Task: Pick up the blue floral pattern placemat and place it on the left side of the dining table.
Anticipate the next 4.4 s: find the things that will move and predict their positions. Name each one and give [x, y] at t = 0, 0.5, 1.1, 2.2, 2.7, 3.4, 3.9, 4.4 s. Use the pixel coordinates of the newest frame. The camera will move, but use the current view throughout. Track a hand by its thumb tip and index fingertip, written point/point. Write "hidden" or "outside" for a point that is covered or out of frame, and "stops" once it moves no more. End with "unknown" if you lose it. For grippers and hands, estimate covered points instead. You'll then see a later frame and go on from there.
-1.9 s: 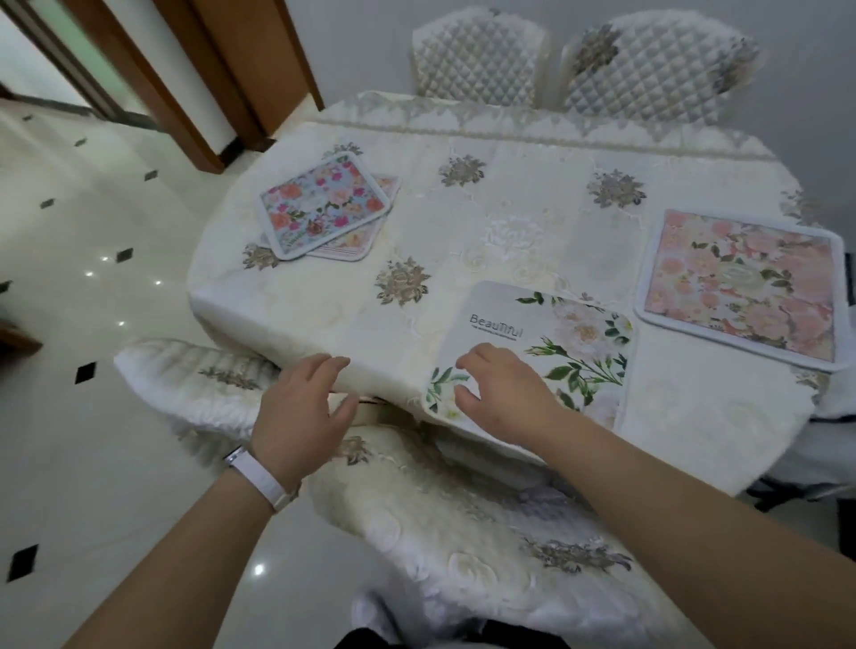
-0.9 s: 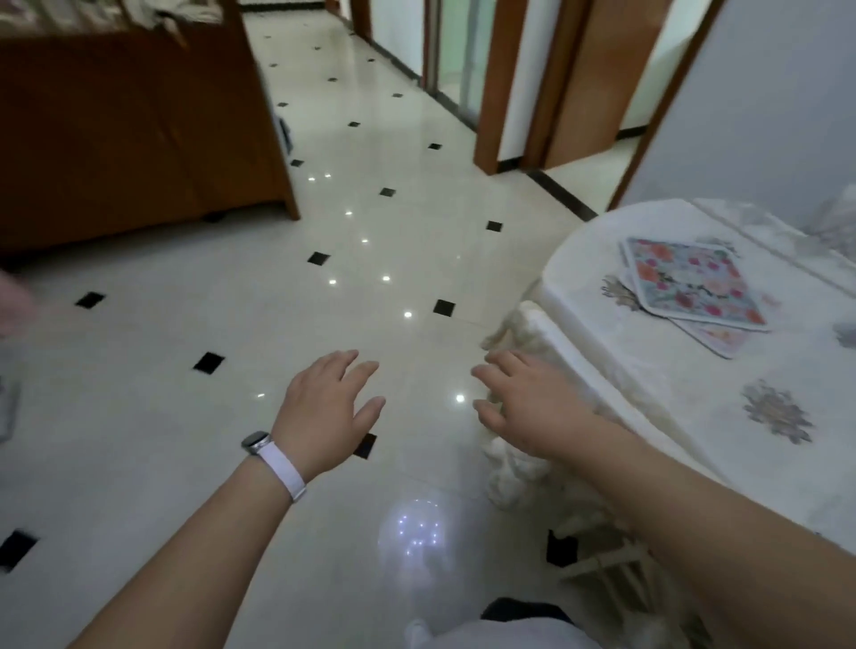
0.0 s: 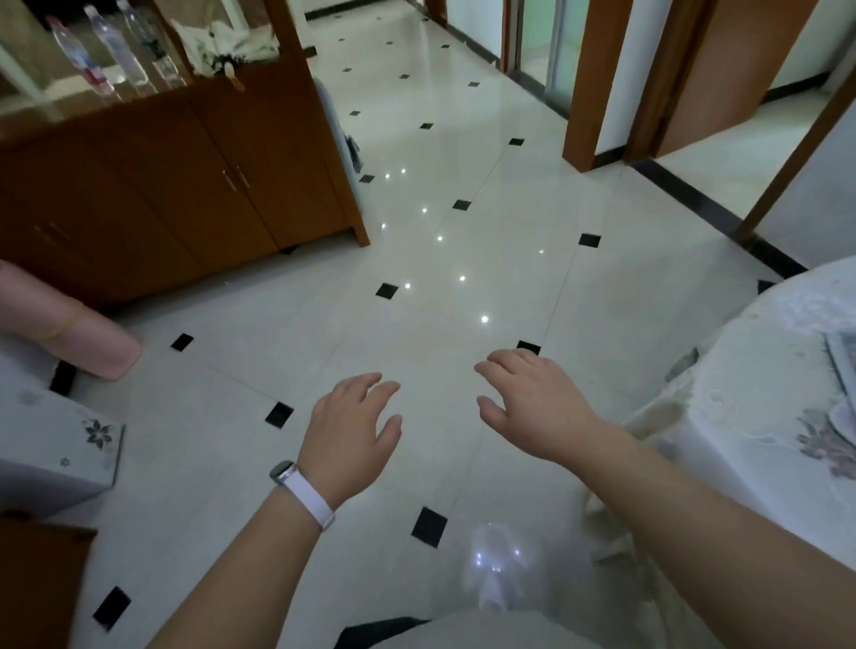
blue floral placemat: [845, 364] [845, 364] [845, 364] [845, 364] [845, 364] [845, 364] [845, 364] outside
left hand: [394, 417]/[391, 391] [462, 292]/[461, 283] [516, 185]/[522, 185] [763, 126]/[773, 129] outside outside outside outside
right hand: [486, 402]/[488, 379] [535, 298]/[541, 292] [566, 199]/[581, 197] [824, 157]/[842, 167] outside outside outside outside

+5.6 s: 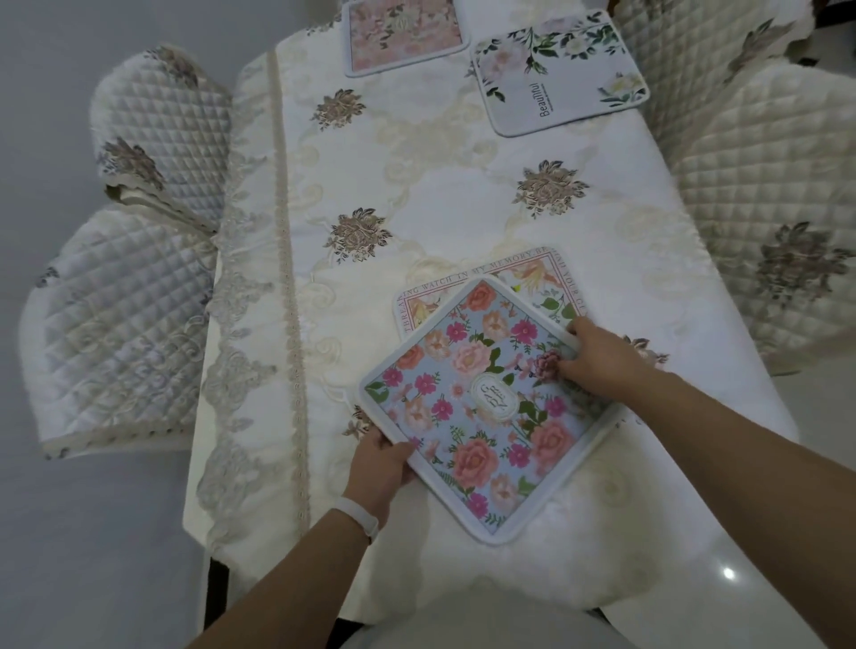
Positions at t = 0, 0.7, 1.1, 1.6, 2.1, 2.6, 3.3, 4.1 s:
blue floral placemat: [494, 397] [469, 419] [369, 433] [106, 566] outside outside [3, 291] [162, 178]
left hand: [411, 447]/[410, 427] [401, 455]/[395, 442] [283, 497]/[281, 482] outside outside outside outside [83, 144]/[79, 120]
right hand: [558, 361]/[564, 341] [552, 401]/[555, 393] [442, 409]/[443, 394] [144, 546]/[143, 537] outside outside [17, 289]/[16, 274] [126, 193]/[132, 186]

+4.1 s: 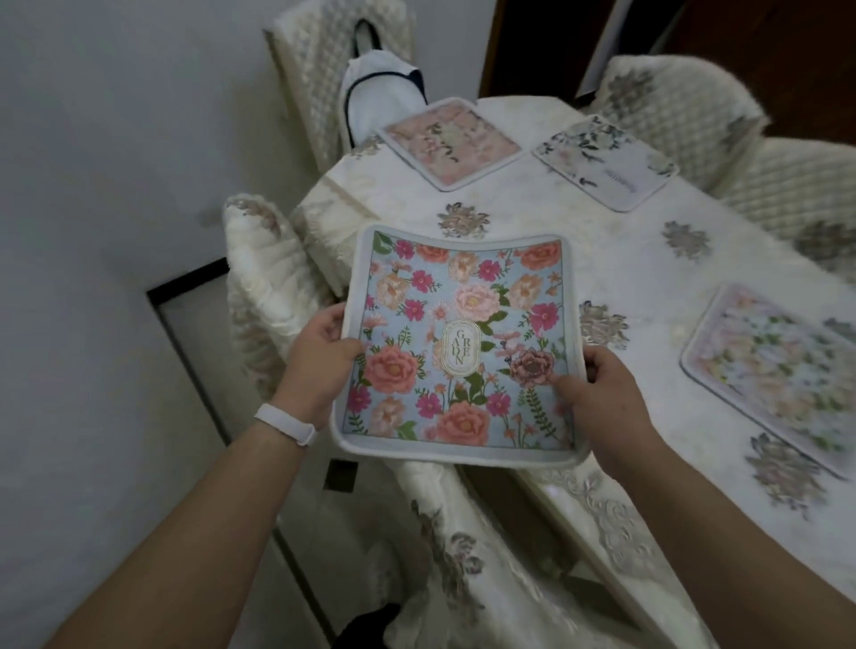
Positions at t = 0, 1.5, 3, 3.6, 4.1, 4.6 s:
blue floral placemat: [460, 347] [401, 228] [427, 260] stops
left hand: [364, 343]/[368, 313] [340, 203]/[349, 194] [362, 250]/[379, 230] [345, 267]/[382, 234] [347, 270]/[381, 235] [357, 260]/[380, 227]
right hand: [558, 371]/[562, 359] [448, 256]/[453, 254] [434, 317]/[470, 305] [403, 336]/[459, 311] [410, 337]/[458, 318] [423, 337]/[459, 324]

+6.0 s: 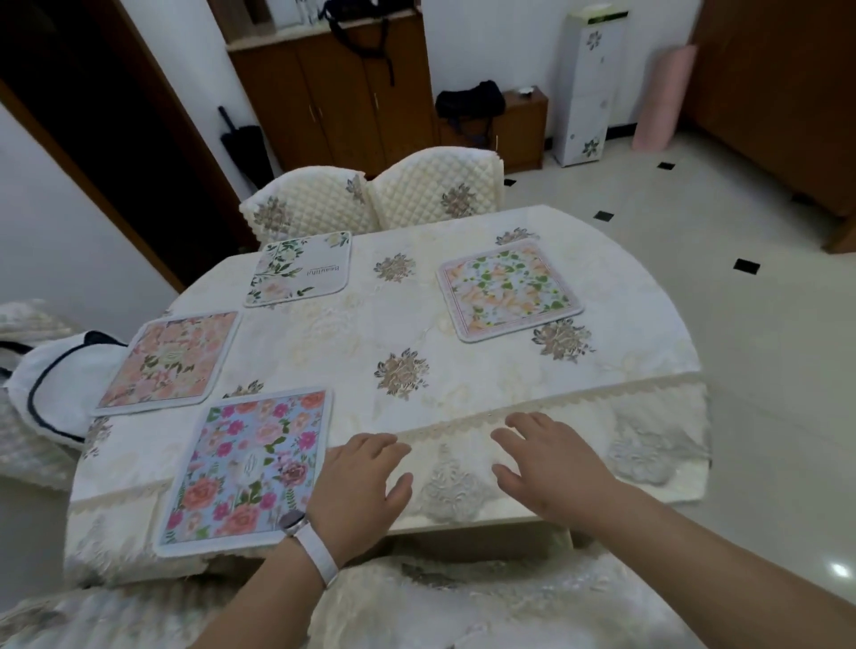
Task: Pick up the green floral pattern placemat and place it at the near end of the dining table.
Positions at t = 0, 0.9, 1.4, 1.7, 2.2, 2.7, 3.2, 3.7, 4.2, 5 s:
left hand: [407, 477]/[404, 456] [541, 455]/[534, 438] [818, 395]/[785, 380] outside outside/[830, 289] [807, 199]/[781, 200] [716, 196]/[692, 204] [698, 181]/[666, 197] [595, 252]/[578, 260] [559, 280]/[550, 299]
right hand: [495, 464]/[496, 436] [633, 437]/[630, 410] outside outside outside outside [761, 163]/[740, 163] [695, 150]/[675, 158] [611, 184]/[592, 191] [533, 231]/[511, 240]

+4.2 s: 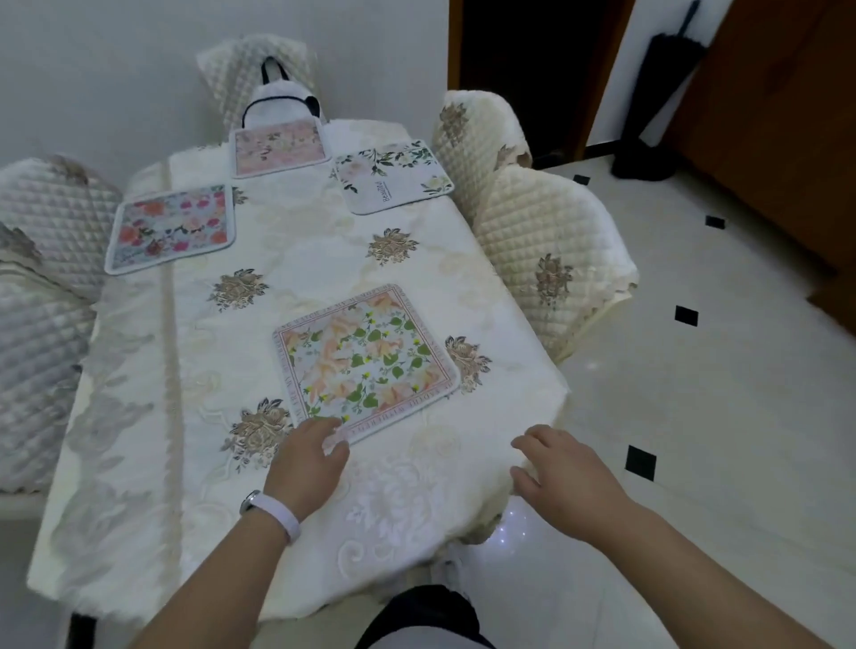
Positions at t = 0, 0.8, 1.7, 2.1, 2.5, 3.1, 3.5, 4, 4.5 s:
green floral placemat with pink border: [365, 361] [362, 361] [363, 363] [398, 342] [458, 314] [466, 321] [451, 318] [445, 317] [446, 311]
left hand: [343, 445]/[340, 425] [317, 407]/[297, 402] [317, 413]/[312, 397] [348, 377]/[342, 365] [401, 334]/[398, 323] [426, 355]/[415, 346] [436, 379]/[425, 367] [423, 379]/[413, 358] [406, 365]/[404, 346]
right hand: [515, 463]/[513, 437] [427, 365]/[436, 349] [439, 355]/[432, 347] [468, 343]/[463, 334] [523, 335]/[521, 318] [514, 351]/[513, 343] [469, 368]/[472, 365] [507, 329]/[508, 323] [526, 319]/[528, 311]

